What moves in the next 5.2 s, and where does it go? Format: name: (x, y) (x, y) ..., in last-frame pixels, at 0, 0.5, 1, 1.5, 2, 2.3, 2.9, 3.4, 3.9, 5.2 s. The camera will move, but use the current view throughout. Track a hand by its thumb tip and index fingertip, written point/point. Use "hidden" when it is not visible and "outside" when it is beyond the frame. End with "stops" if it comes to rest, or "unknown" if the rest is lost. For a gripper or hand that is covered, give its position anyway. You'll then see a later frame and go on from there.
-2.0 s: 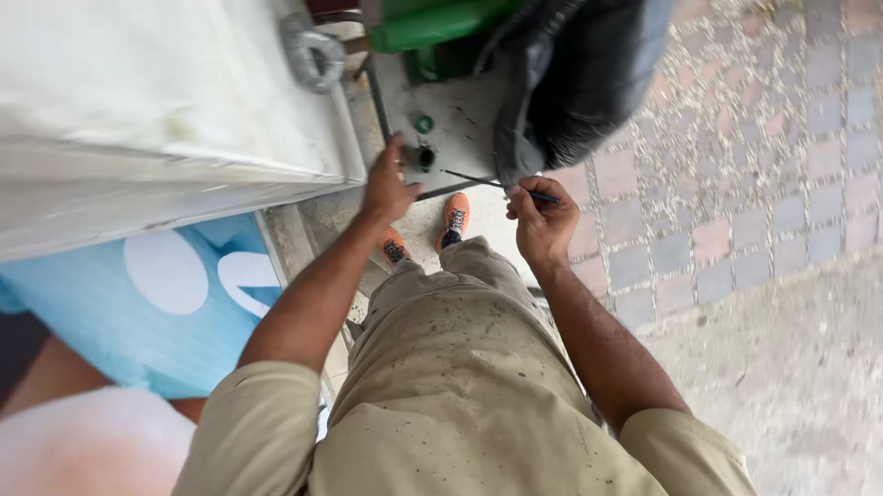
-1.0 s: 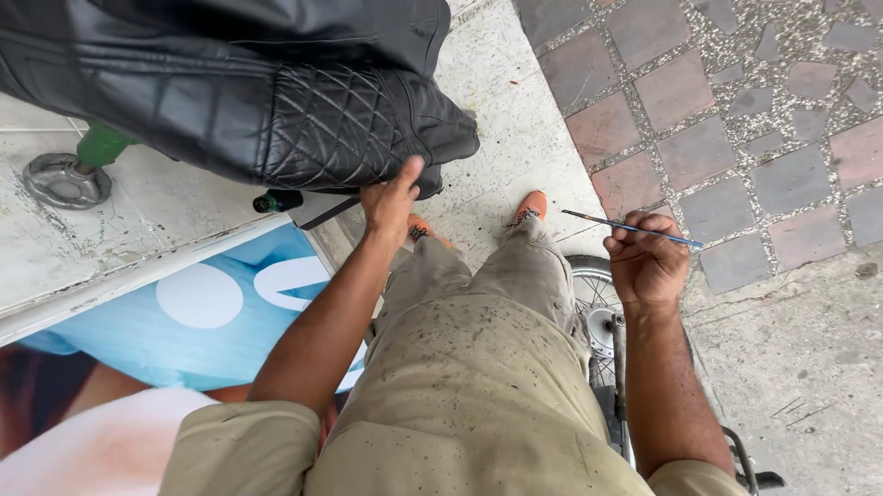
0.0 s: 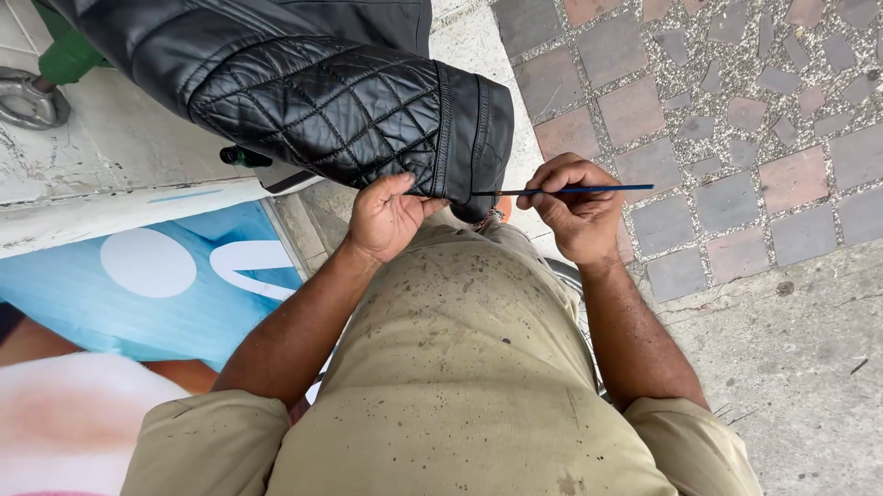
thin blue paintbrush: (563, 190) (543, 193) (492, 201) (491, 201) (487, 210) (490, 196) (481, 203) (493, 202) (507, 199) (512, 217)
black quilted leather jacket: (297, 76) (335, 105) (317, 125) (316, 122) (318, 121) (320, 125) (316, 123) (317, 120) (320, 114) (267, 88)
left hand: (411, 179)/(425, 160) (422, 171)/(412, 160) (406, 184)/(393, 179) (401, 187)/(388, 182) (402, 189)/(389, 184) (401, 190)/(391, 185) (401, 188)/(391, 182) (402, 189)/(392, 183) (418, 185)/(414, 182) (420, 188)/(424, 176)
right hand: (530, 197)/(548, 194) (515, 196)/(527, 194) (465, 202)/(478, 202) (467, 202)/(476, 205) (460, 212)/(470, 215) (467, 193)/(475, 198) (454, 202)/(459, 205) (468, 202)/(476, 205) (482, 198)/(495, 201) (482, 209)/(489, 215)

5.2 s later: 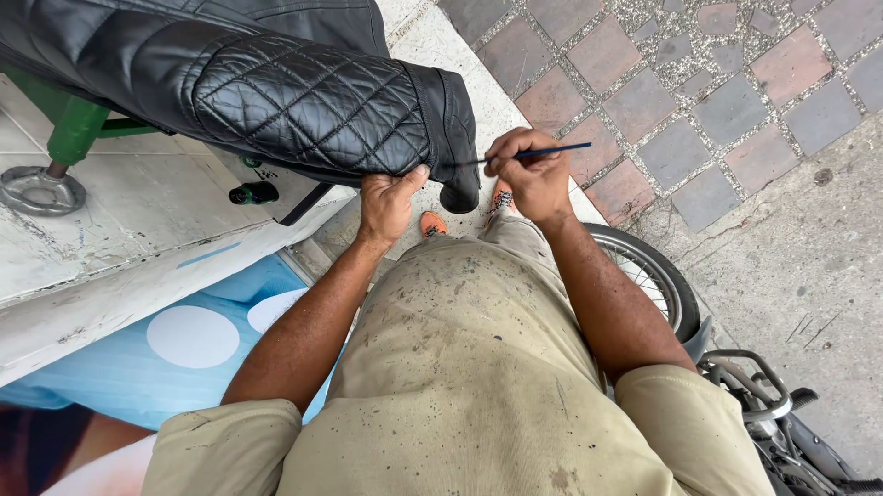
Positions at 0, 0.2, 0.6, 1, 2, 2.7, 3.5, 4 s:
thin blue paintbrush: (521, 154) (520, 149) (522, 160) (512, 182) (512, 170) (523, 156) (522, 140) (522, 129)
black quilted leather jacket: (255, 80) (255, 80) (255, 78) (252, 71) (244, 64) (251, 64) (245, 73) (244, 70)
left hand: (424, 158)/(425, 147) (421, 169)/(419, 150) (423, 167)/(420, 153) (429, 144)/(425, 156) (424, 145)/(420, 137) (422, 158)/(417, 138) (417, 176)/(408, 154) (420, 173)/(411, 151)
right hand: (490, 158)/(499, 160) (490, 154)/(505, 156) (484, 169)/(498, 168) (484, 174)/(484, 189) (482, 169)/(493, 174) (494, 158)/(506, 161) (485, 153)/(499, 151) (490, 138)/(499, 139)

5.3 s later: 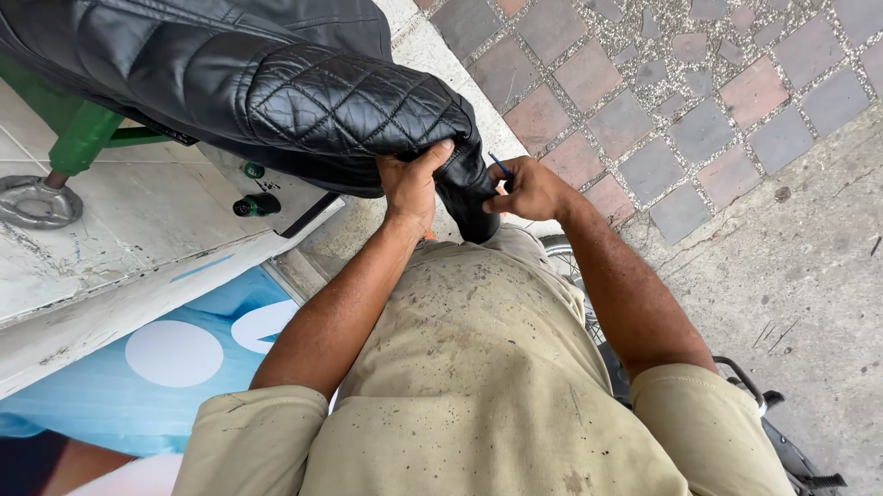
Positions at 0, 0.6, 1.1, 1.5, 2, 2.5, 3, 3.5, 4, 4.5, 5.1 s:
thin blue paintbrush: (505, 174) (524, 177) (532, 185) (544, 166) (533, 174) (531, 158) (545, 136) (321, 222) (213, 220) (242, 209) (244, 197)
black quilted leather jacket: (283, 80) (277, 81) (279, 81) (291, 79) (314, 92) (297, 92) (295, 94) (210, 74) stops
left hand: (454, 140)/(415, 119) (441, 145)/(401, 129) (432, 151)/(402, 136) (434, 157)/(407, 141) (439, 151)/(412, 136) (432, 151)/(406, 141) (416, 134)/(387, 122) (336, 226)/(302, 220) (277, 209)/(250, 194) stops
right hand: (481, 208)/(482, 196) (499, 166)/(500, 177) (506, 176)/(508, 188) (524, 157)/(523, 171) (503, 169)/(508, 181) (496, 155)/(504, 169) (511, 137)/(522, 147) (322, 223)/(322, 228) (217, 215)/(205, 216) (240, 213)/(235, 212) (240, 199)/(241, 195)

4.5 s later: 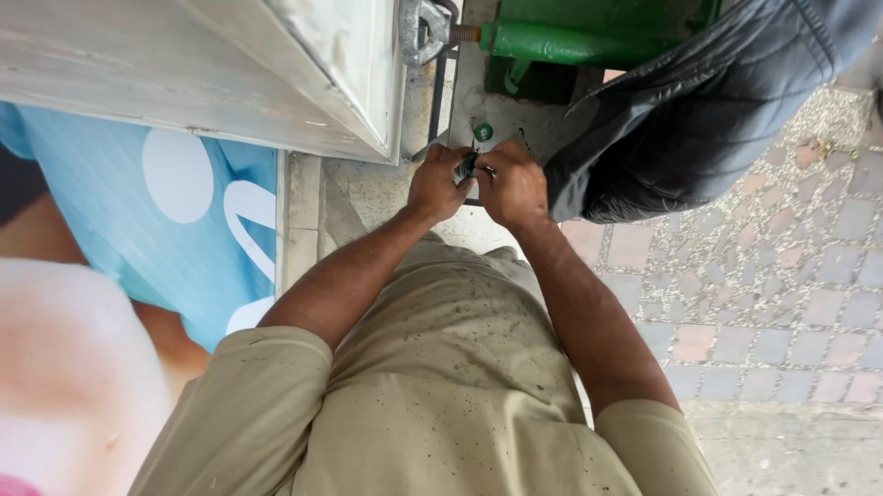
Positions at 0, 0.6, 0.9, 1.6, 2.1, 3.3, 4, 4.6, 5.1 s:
thin blue paintbrush: (488, 171) (534, 182) (539, 204) (724, 351) (807, 356) outside outside outside outside
black quilted leather jacket: (690, 117) (690, 117) (690, 117) (690, 117) (719, 132) (684, 109) (685, 67) (810, 64) outside
small dark green dye bottle: (466, 165) (470, 164) (468, 166) (489, 160) stops
left hand: (472, 179)/(470, 150) (473, 179)/(474, 147) (468, 179)/(471, 147) (585, 239)/(581, 194) (683, 187)/(673, 156) (693, 167)/(682, 155) (681, 128)/(645, 154) (732, 223)/(746, 226) (842, 252)/(860, 237)
right hand: (481, 170)/(480, 167) (528, 179)/(534, 178) (545, 201)/(549, 205) (742, 362)/(754, 359) (821, 365)/(824, 359) outside outside outside outside

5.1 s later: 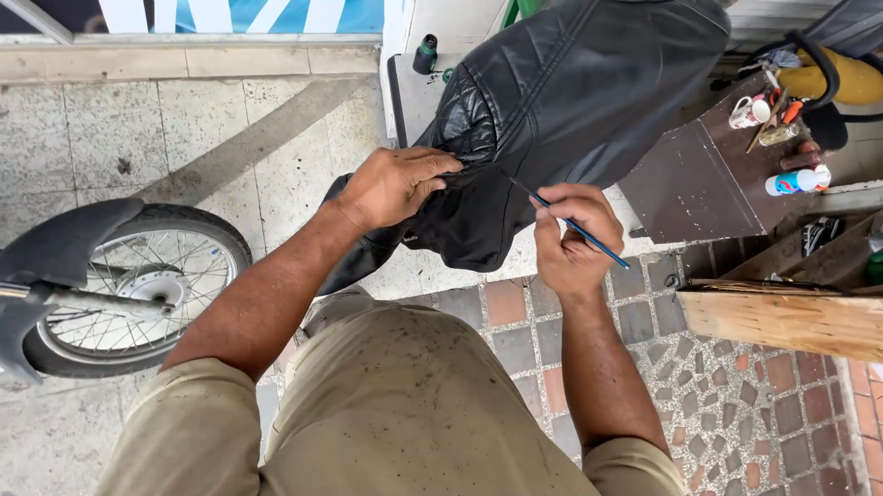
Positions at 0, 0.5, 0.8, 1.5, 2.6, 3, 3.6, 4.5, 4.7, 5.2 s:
thin blue paintbrush: (567, 220) (555, 206) (548, 219) (549, 213) (546, 201) (531, 221) (520, 218) (531, 212) (548, 217) (543, 196)
black quilted leather jacket: (559, 110) (561, 108) (558, 110) (558, 111) (541, 128) (539, 133) (542, 133) (544, 125) (547, 121) (546, 111)
right hand: (540, 202)/(550, 214) (535, 190)/(541, 201) (526, 197)/(529, 212) (531, 187)/(529, 200) (523, 182)/(526, 198) (516, 205)/(518, 220) (509, 209)/(508, 221) (515, 194)/(513, 207) (522, 191)/(523, 206) (522, 173)/(520, 190)

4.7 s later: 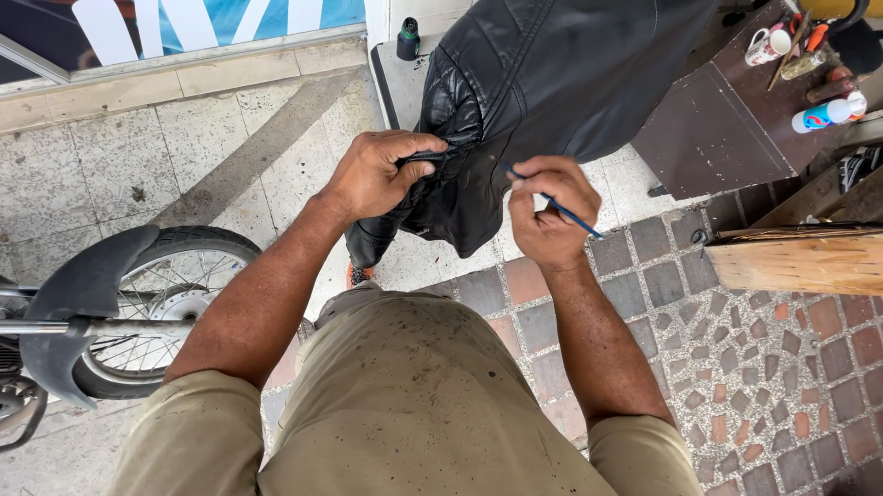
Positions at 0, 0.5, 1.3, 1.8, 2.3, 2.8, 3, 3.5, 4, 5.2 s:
thin blue paintbrush: (548, 198) (539, 177) (458, 256) (369, 216) (370, 266) (455, 230) (453, 222) (436, 202) (426, 196) (435, 192)
black quilted leather jacket: (538, 94) (532, 83) (524, 122) (491, 126) (412, 121) (455, 121) (448, 119) (435, 118) stops
left hand: (433, 163)/(443, 143) (429, 163)/(442, 144) (423, 145)/(434, 131) (369, 259)/(336, 131) (286, 132)/(306, 91) (289, 81)/(307, 51) (285, 75)/(297, 55) (268, 62)/(284, 51) (260, 55)/(279, 45) (256, 54)/(277, 45)
right hand: (517, 175)/(520, 191) (515, 156)/(515, 174) (460, 252)/(455, 257) (332, 240)/(334, 221) (394, 228)/(369, 225) (439, 215)/(443, 221) (438, 204)/(441, 210) (424, 185)/(423, 191) (411, 180)/(411, 186) (424, 174)/(420, 179)

